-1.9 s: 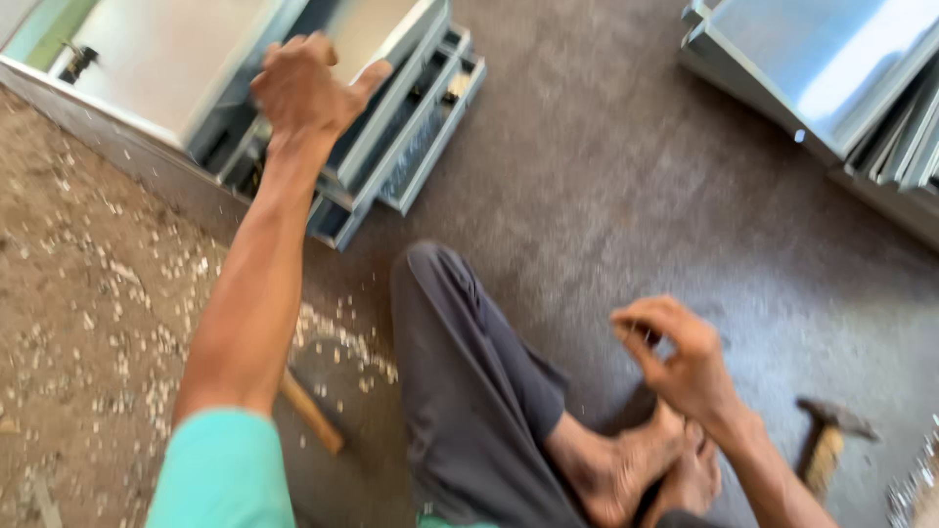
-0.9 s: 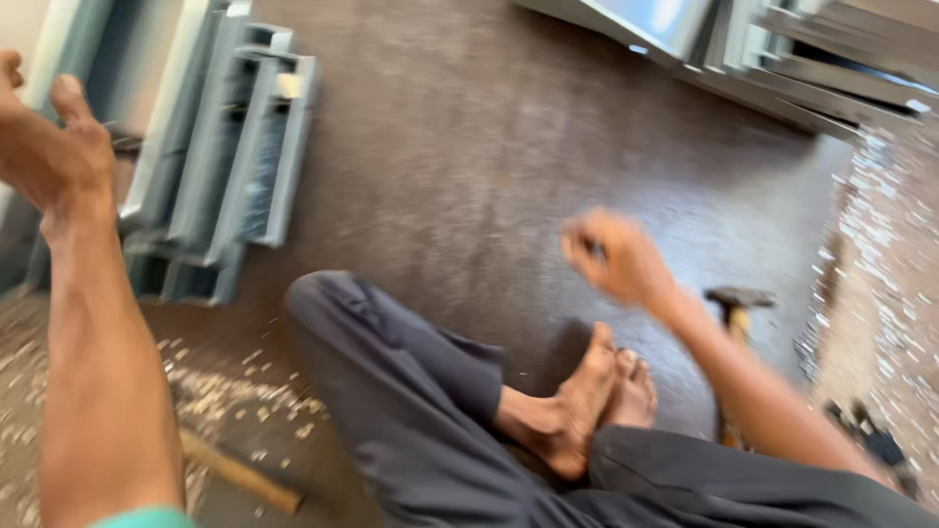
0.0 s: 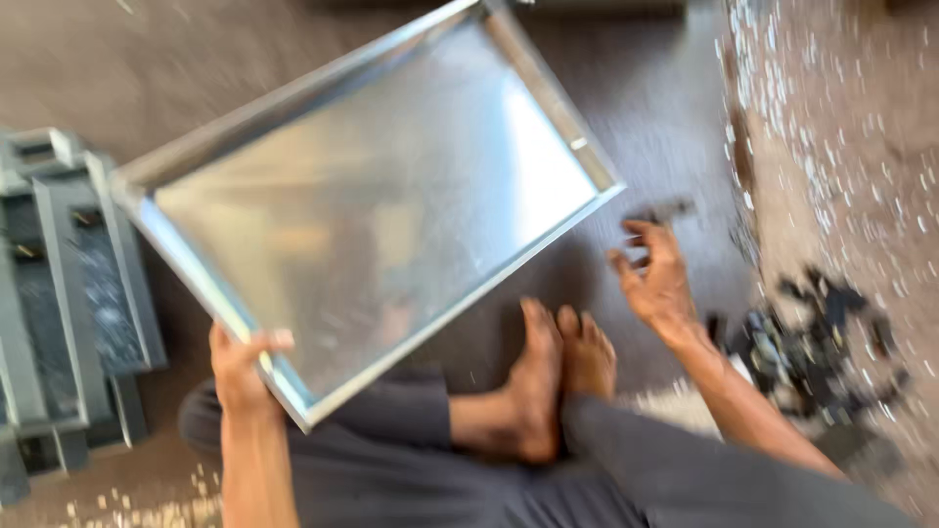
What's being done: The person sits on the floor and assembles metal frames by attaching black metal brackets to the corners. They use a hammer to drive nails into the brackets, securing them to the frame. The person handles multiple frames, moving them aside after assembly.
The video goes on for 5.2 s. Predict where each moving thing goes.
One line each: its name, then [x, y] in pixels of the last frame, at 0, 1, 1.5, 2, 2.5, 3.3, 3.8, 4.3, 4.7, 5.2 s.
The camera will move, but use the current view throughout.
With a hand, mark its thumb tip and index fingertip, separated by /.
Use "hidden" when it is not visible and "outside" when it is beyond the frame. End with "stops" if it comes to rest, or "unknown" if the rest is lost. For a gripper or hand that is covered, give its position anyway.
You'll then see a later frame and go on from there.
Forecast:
shiny sheet-metal tray frame: [374, 205] [421, 179] [436, 171] [438, 178] [359, 208] stops
wooden-handled ball-peen hammer: [663, 220] [415, 224] [647, 334] [643, 341] [622, 360] stops
black latch bracket with brass pin: hidden hidden hidden hidden [779, 311] [667, 249] [575, 198] [494, 221] [498, 183] [537, 175]
right hand: [613, 253]/[627, 224] [432, 221]/[418, 206] [655, 378]/[670, 336] [664, 388]/[684, 357] [757, 314]/[761, 314] [776, 284]/[781, 279] [694, 239]/[704, 230] [714, 254]/[715, 258] [611, 228]/[612, 230] [545, 187]/[549, 185]

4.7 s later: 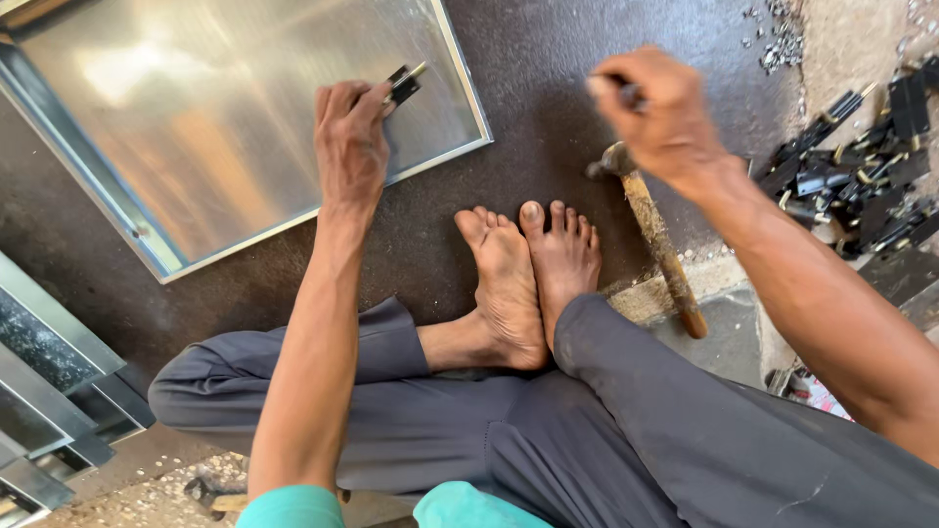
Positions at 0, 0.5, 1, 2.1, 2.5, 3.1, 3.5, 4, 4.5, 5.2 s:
shiny sheet-metal tray frame: [235, 95] [235, 95] [241, 114] [266, 105] stops
wooden-handled ball-peen hammer: [650, 235] [650, 235] [650, 235] [555, 106] [536, 96] [938, 157] [886, 136] outside [791, 109] [659, 64]
black latch bracket with brass pin: [399, 88] [443, 72] [448, 61] [455, 58] [444, 61] [457, 69] stops
thin steel punch rod: [748, 179] [748, 179] [748, 179] [748, 179] [748, 179] hidden hidden hidden hidden [439, 34]
left hand: [382, 102]/[385, 90] [430, 92]/[432, 64] [440, 84]/[427, 56] [451, 67]/[432, 72] [440, 66]/[425, 64] [723, 206]/[737, 202] [738, 208]/[747, 194] [718, 241]/[730, 229] [594, 180]/[594, 153] [457, 51]/[453, 25]
right hand: [600, 83]/[606, 82] [485, 49]/[490, 43] [470, 79]/[492, 82] [571, 179]/[582, 197] [554, 157]/[578, 180] [888, 225]/[835, 247] [867, 202]/[810, 232] [891, 211]/[841, 235] [772, 209]/[754, 238] [688, 185]/[674, 202]

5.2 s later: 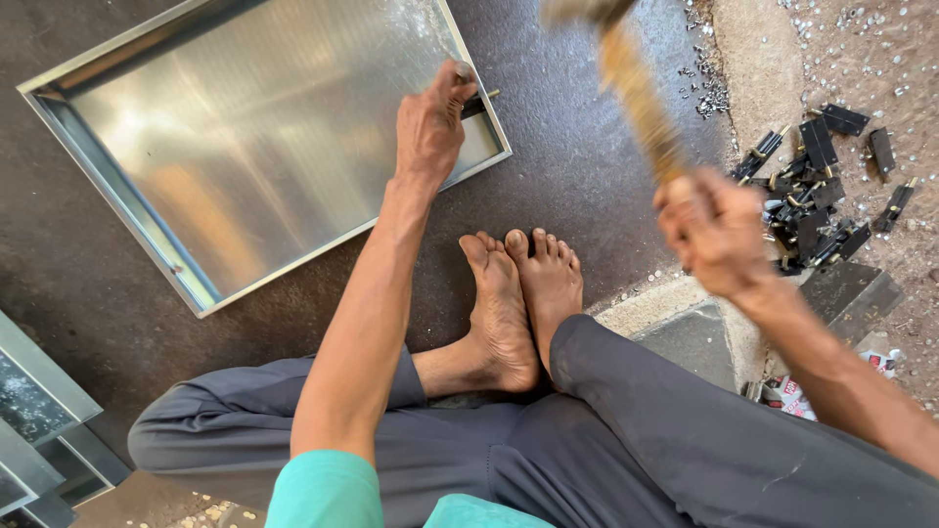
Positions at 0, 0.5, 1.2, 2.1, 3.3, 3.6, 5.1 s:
shiny sheet-metal tray frame: [271, 129] [271, 129] [271, 129] [271, 129] [271, 129] [271, 129] [298, 159]
wooden-handled ball-peen hammer: [641, 103] [610, 122] [852, 157] [867, 56] [674, 236] [674, 236] [557, 164]
thin steel punch rod: [462, 73] [472, 74] [711, 88] stops
short thick steel punch: hidden hidden hidden [465, 71] [601, 216] stops
left hand: [464, 93]/[462, 71] [457, 93]/[468, 80] [705, 206]/[700, 202] [460, 86]/[462, 61] [456, 125]/[439, 109] [486, 198]/[435, 120] [466, 178]/[453, 171]
right hand: [677, 199]/[663, 216] [615, 196]/[631, 215] [828, 231]/[785, 259] [748, 162]/[717, 157] [702, 185]/[708, 181] [721, 107]/[724, 104] [596, 226]/[601, 232]

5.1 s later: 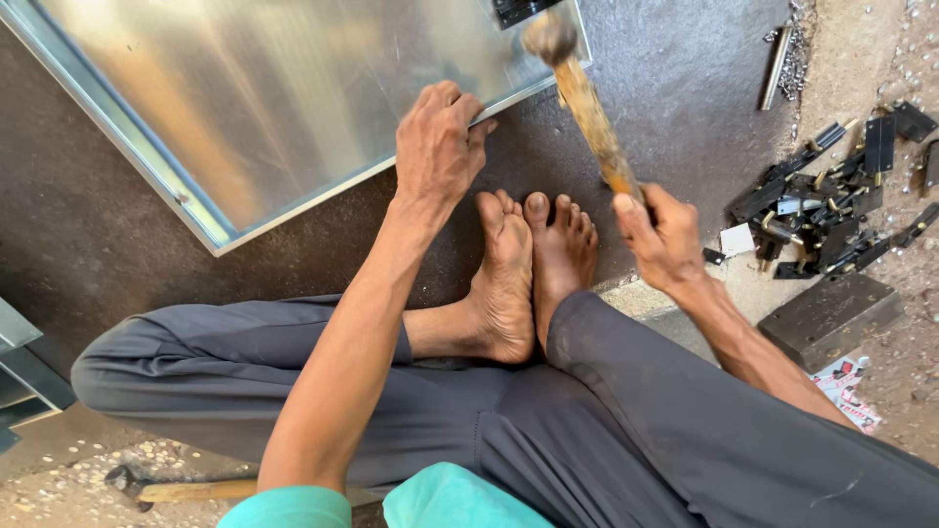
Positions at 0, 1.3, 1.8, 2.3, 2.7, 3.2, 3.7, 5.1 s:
shiny sheet-metal tray frame: [293, 66] hidden [284, 29] [291, 28] [310, 29] [318, 18] outside [236, 78]
wooden-handled ball-peen hammer: [590, 125] [640, 109] [594, 90] [722, 29] [591, 151] [722, 122] [689, 150] [689, 150]
right hand: [625, 199]/[623, 206] [636, 196]/[631, 218] [635, 174]/[626, 213] [701, 158]/[674, 174] [622, 203]/[621, 230] [728, 195]/[755, 193] [566, 85]/[586, 33] [751, 57]/[760, 35]

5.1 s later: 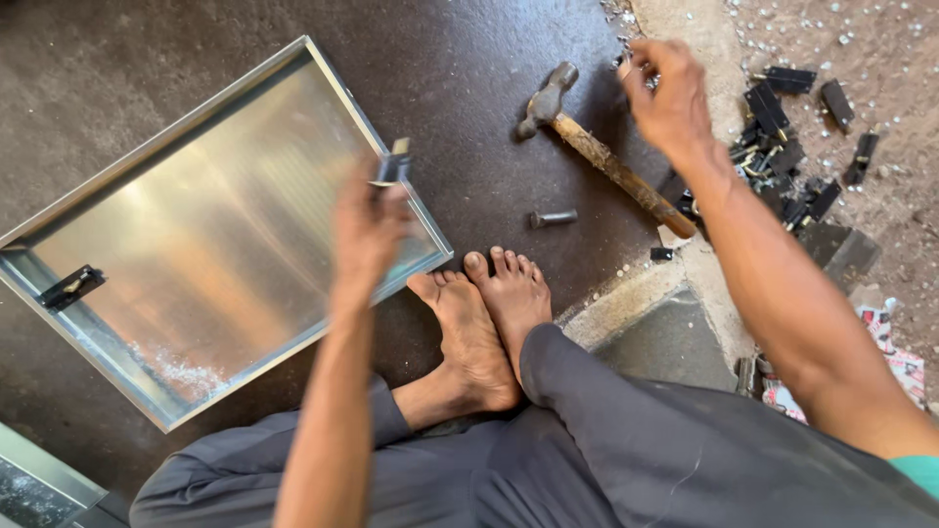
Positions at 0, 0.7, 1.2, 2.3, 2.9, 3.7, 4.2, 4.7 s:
wooden-handled ball-peen hammer: [605, 158] [605, 158] [605, 158] [605, 158] [462, 108] [570, 168] [628, 210] [576, 198]
black latch bracket with brass pin: [393, 166] [319, 108] [311, 89] [328, 91] [342, 84] [348, 78] stops
thin steel punch rod: [610, 84] [610, 84] [610, 84] [610, 84] [610, 84] [610, 84] [484, 64] [305, 34]
left hand: [414, 186]/[389, 149] [303, 127]/[302, 115] [313, 109]/[291, 92] [333, 105]/[309, 93] [337, 101]/[321, 99] [359, 90]/[352, 58] [640, 94]/[640, 92] [343, 26]/[334, 10]
right hand: [623, 67]/[625, 46] [463, 48]/[459, 43] [345, 93]/[363, 93] [567, 216]/[597, 199] [484, 164]/[505, 172] [597, 214]/[610, 229] [637, 261]/[645, 270] [597, 243]/[611, 258]

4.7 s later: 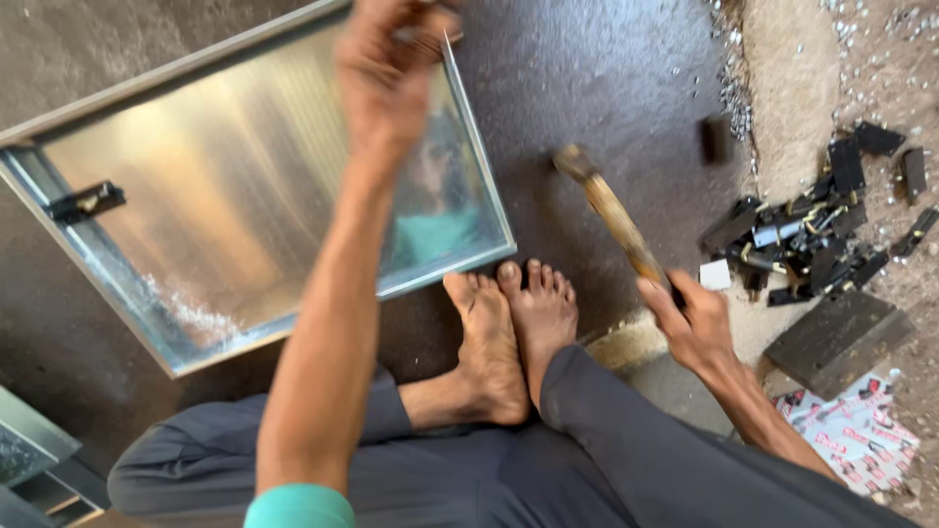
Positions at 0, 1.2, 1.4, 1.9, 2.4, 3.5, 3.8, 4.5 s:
wooden-handled ball-peen hammer: [624, 232] [673, 272] [667, 307] [655, 269] [608, 258] [883, 62] [591, 168] [688, 267]
thin steel punch rod: [445, 47] hidden hidden [672, 333] stops
short thick steel punch: [714, 139] [714, 139] [655, 118] [435, 40] outside [444, 17] [431, 6] [574, 220]
left hand: [447, 21]/[444, 2] [598, 115]/[587, 103] [752, 166]/[778, 152] [473, 76]/[459, 50] [392, 15]/outside [426, 45]/[431, 9] [426, 40]/[433, 11] [429, 106]/[406, 84]
right hand: [645, 286]/[651, 301] [688, 324]/[694, 342] [678, 356]/[683, 380] [674, 320]/[676, 339] [630, 309]/[648, 335] [717, 134]/[677, 143] [608, 231]/[622, 251] [713, 99]/[722, 93]

